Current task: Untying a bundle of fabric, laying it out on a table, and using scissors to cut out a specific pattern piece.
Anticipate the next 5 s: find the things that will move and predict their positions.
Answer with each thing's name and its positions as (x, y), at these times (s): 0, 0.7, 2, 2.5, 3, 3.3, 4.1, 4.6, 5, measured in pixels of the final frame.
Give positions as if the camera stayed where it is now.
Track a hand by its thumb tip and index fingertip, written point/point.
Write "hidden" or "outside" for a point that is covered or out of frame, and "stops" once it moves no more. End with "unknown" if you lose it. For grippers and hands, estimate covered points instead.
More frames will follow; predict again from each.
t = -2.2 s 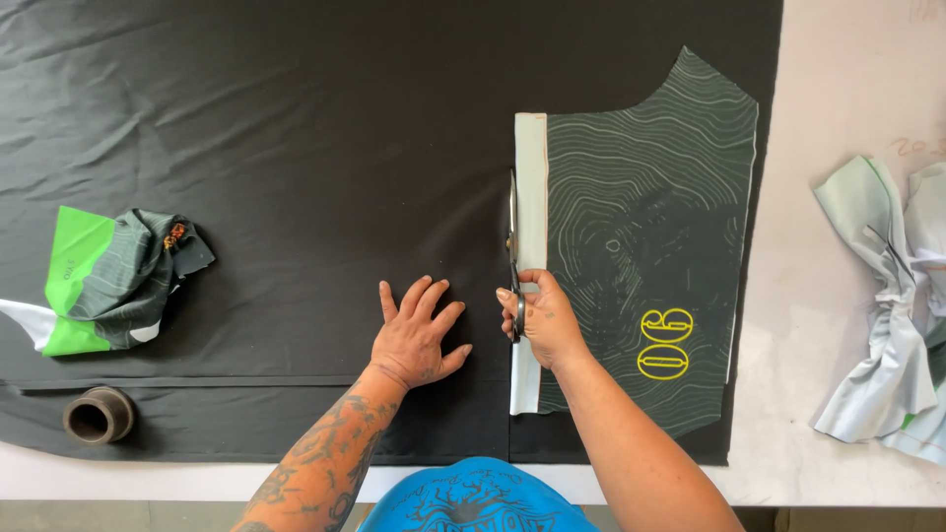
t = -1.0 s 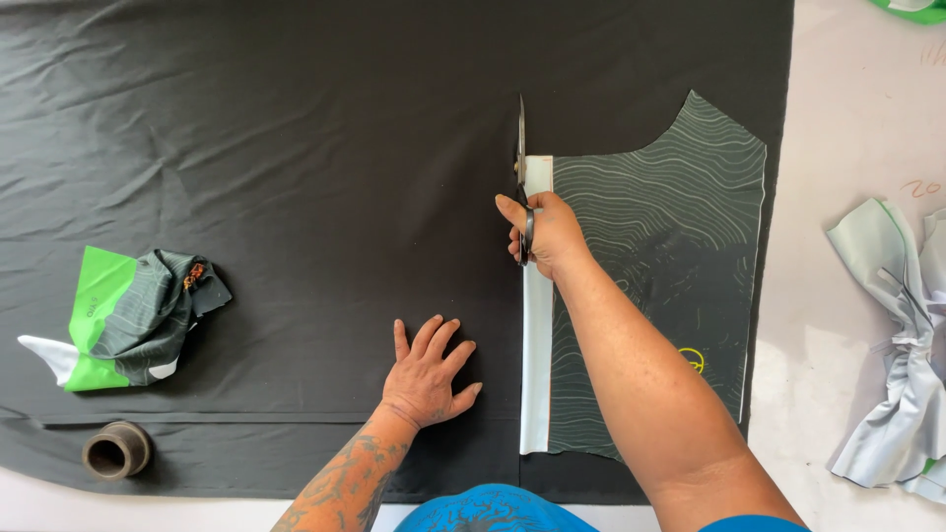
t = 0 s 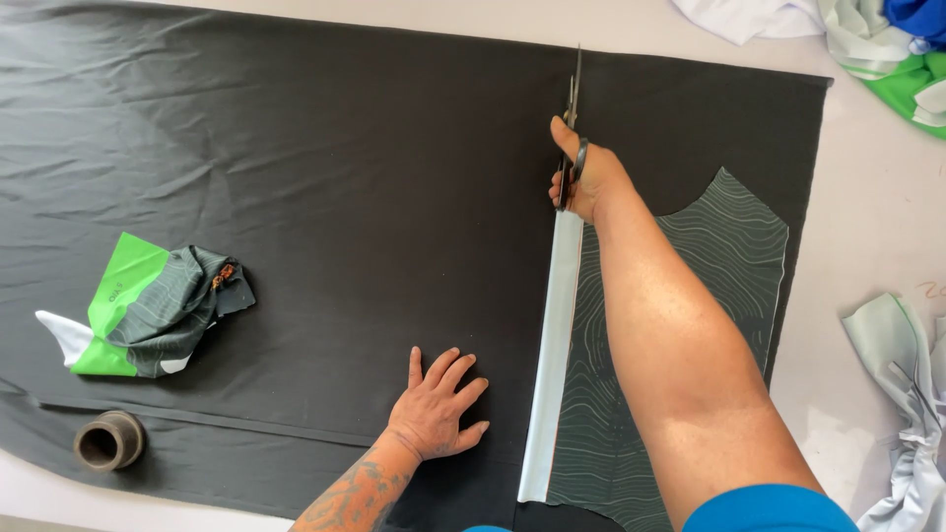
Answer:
large metal scissors: (571, 127) (606, 124) hidden outside outside outside (853, 485) (830, 519) (797, 516)
large black fabric sheet: (333, 266) (333, 266) (212, 322) outside stops
green, white and dark fabric piece: (154, 310) (154, 310) (134, 303) (170, 272) (462, 219) (704, 406) (648, 402) stops
round metal weight: (109, 440) (109, 440) (94, 446) (92, 509) outside outside hidden hidden hidden
left hand: (483, 422)/(481, 382) (481, 424)/(482, 383) (172, 326)/(154, 321) (186, 312)/(138, 292) (318, 221)/(333, 161) (662, 396)/(679, 395) outside outside outside
right hand: (550, 118)/(556, 146) (586, 154)/(589, 177) unknown

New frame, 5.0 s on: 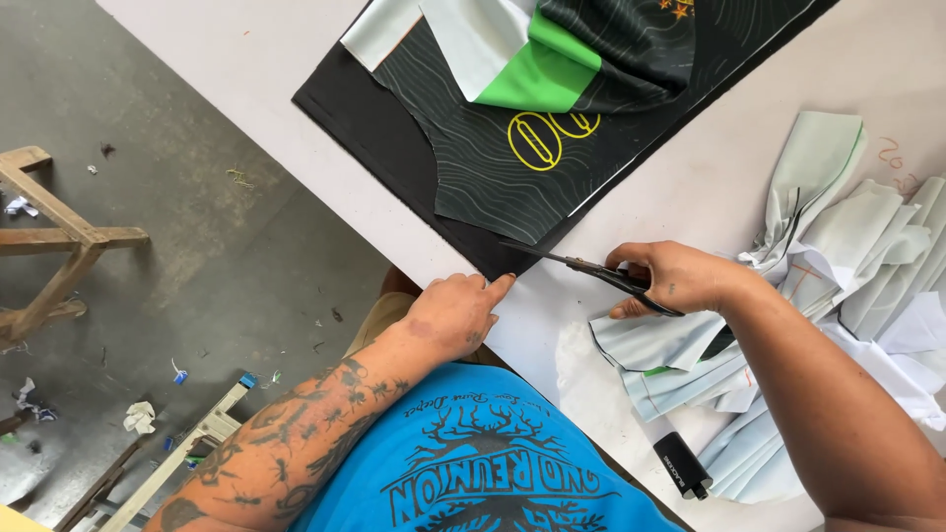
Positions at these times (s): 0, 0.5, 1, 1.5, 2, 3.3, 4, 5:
large metal scissors: (597, 272) (591, 265) (564, 256) (541, 244) (527, 251) (426, 279) (462, 242) (472, 162)
left hand: (491, 317)/(506, 278) (493, 315)/(508, 277) (495, 314)/(512, 276) (498, 312)/(515, 275) (479, 308)/(498, 274) (391, 236)/(421, 204) (396, 243)/(422, 208) (400, 242)/(429, 212)
right hand: (613, 318)/(610, 273) (613, 311)/(614, 274) (582, 304)/(586, 265) (558, 290)/(561, 252) (546, 300)/(550, 259) (398, 305)/(411, 304) (445, 280)/(458, 273) (467, 202)/(485, 187)

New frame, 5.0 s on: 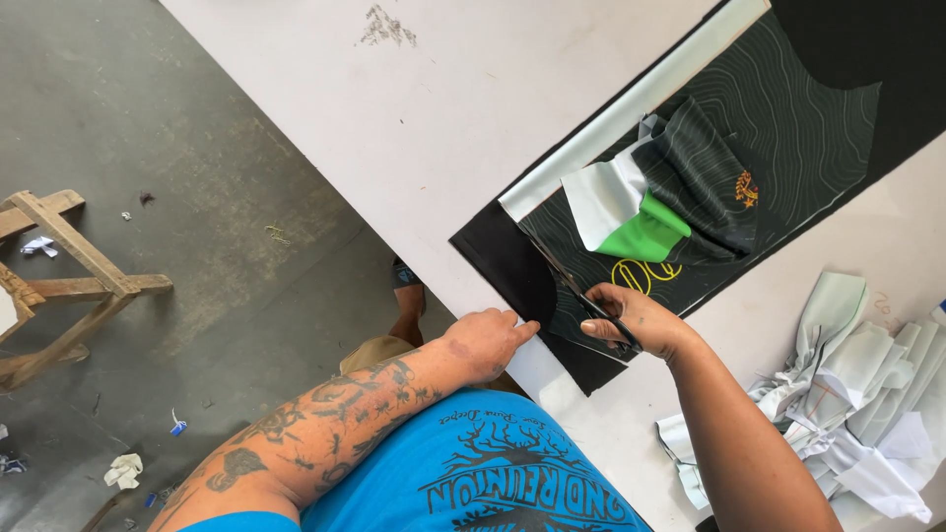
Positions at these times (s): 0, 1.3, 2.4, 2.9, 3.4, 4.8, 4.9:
large metal scissors: (576, 290) (600, 411) outside (543, 401) (560, 374) (612, 345) (617, 342)
curved black fabric scrap: (517, 281) (539, 335) hidden hidden hidden hidden hidden
left hand: (507, 349)/(530, 322) (533, 387)/(545, 371) (548, 304)/(569, 289) (544, 298)/(562, 288) (547, 299)/(566, 289) (553, 303)/(567, 293) (553, 303)/(567, 293)
right hand: (577, 326)/(582, 308) (554, 435)/(588, 422) outside (518, 420)/(523, 411) (540, 378)/(543, 383) (597, 341)/(590, 351) (603, 338)/(593, 348)

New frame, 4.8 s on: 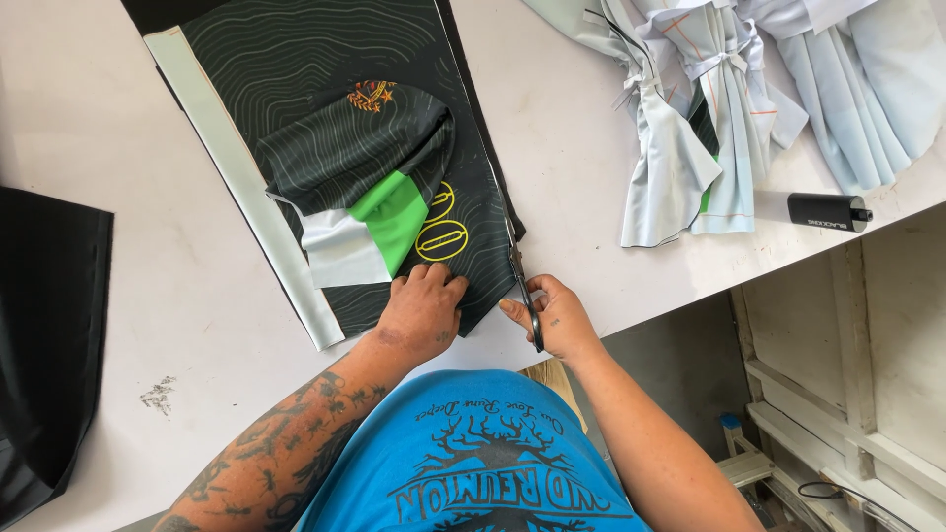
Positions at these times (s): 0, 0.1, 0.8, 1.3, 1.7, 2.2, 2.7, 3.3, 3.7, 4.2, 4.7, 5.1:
large metal scissors: (520, 275) (518, 270) (511, 234) (504, 202) (498, 181) (483, 132) (472, 87) (456, 46) (446, 10) outside outside outside
left hand: (456, 315)/(459, 289) (456, 315)/(459, 288) (420, 175)/(408, 121) (423, 160)/(404, 112) (425, 161)/(405, 112) (427, 160)/(407, 113) (428, 162)/(407, 114) (427, 164)/(407, 115) (428, 164)/(409, 116) stops
right hand: (499, 302)/(522, 293) (497, 296)/(520, 289) (482, 249)/(510, 247) (474, 226)/(506, 224) (470, 203)/(501, 204) (454, 152)/(486, 160) (440, 104)/(474, 119) (423, 67)/(464, 79) (421, 38)/(460, 56) outside outside outside

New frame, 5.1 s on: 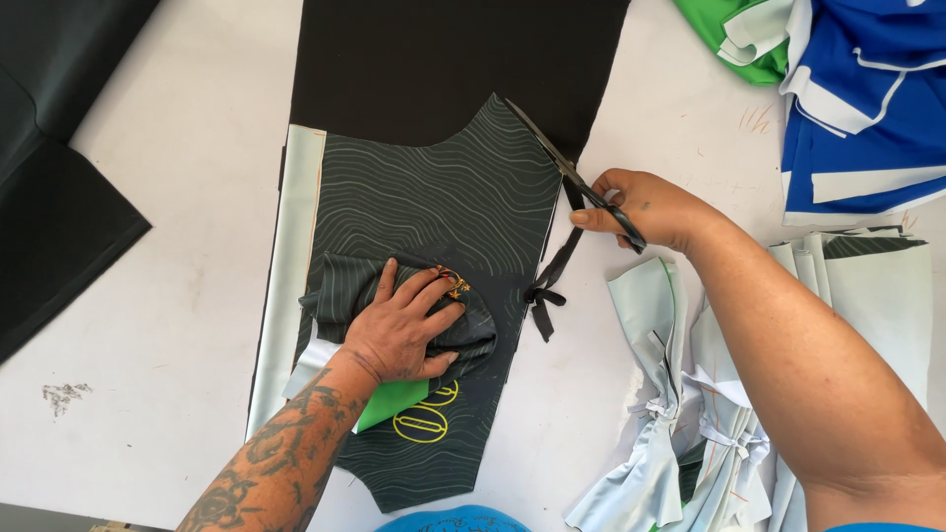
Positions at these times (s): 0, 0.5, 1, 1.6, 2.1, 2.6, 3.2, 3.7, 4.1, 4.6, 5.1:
large metal scissors: (576, 177) (563, 166) (641, 200) (661, 232) (639, 227) (640, 232) (621, 318) (553, 444) outside (558, 495) (519, 425)
green, white and dark fabric piece: (393, 331) (393, 331) (393, 331) (393, 331) (393, 331) (393, 331) (346, 311) (207, 374) (181, 382) (198, 393) (198, 393)
dark contour-print panel with yellow number: (402, 299) (402, 299) (402, 299) (402, 299) (402, 299) (402, 299) (364, 295) (249, 353) (226, 371) stops
rectangular black fabric piece: (417, 233) (417, 233) (417, 233) (417, 233) (417, 233) (417, 233) (388, 229) (337, 317) (315, 344) (299, 344) (299, 344)
left hand: (453, 352)/(458, 305) (453, 353)/(460, 305) (453, 358)/(460, 309) (417, 361)/(435, 306) (411, 355)/(422, 302) (411, 353)/(421, 301) (425, 270)/(384, 221) (307, 404)/(308, 343) (349, 417)/(350, 384) (426, 472)/(441, 433) (457, 463)/(461, 422)
right hand: (570, 219)/(594, 207) (556, 207)/(582, 193) (649, 244)/(656, 220) (673, 277)/(674, 241) (649, 280)/(663, 235) (656, 285)/(669, 243) (635, 393)/(657, 339) unknown

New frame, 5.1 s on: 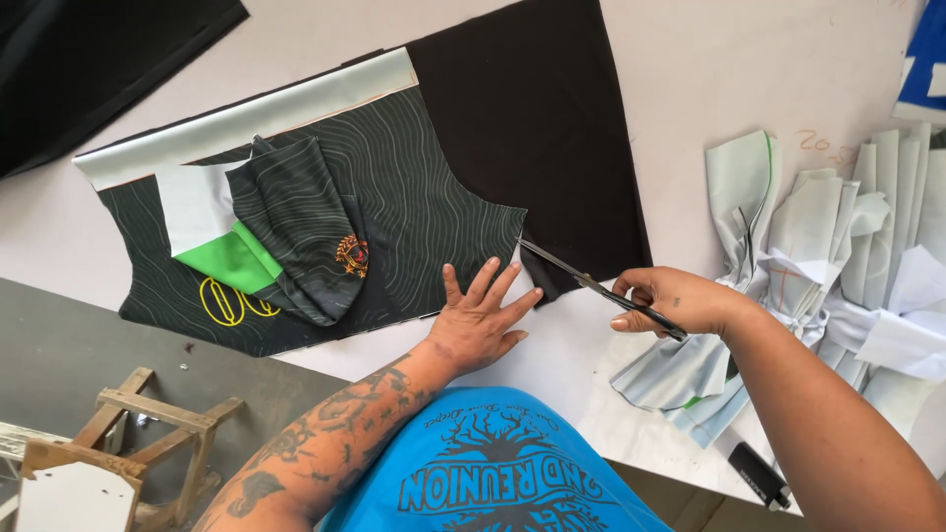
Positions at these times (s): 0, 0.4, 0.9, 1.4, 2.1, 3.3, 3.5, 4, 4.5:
large metal scissors: (600, 290) (618, 223) (603, 216) (583, 222) (542, 230) (460, 200) (450, 188) (428, 153) (472, 143)
left hand: (520, 331)/(532, 290) (509, 310)/(505, 260) (509, 308)/(508, 258) (511, 307)/(509, 257) (511, 306)/(508, 257) (413, 304)/(417, 269) (409, 304)/(415, 268) (405, 307)/(414, 270) (417, 284)/(423, 249)
right hand: (613, 328)/(619, 309) (641, 266)/(641, 232) (633, 256)/(630, 221) (601, 264)/(602, 227) (558, 280)/(571, 249) (442, 248)/(476, 240) (425, 226)/(466, 220) (399, 183)/(441, 185) (438, 205)/(482, 190)

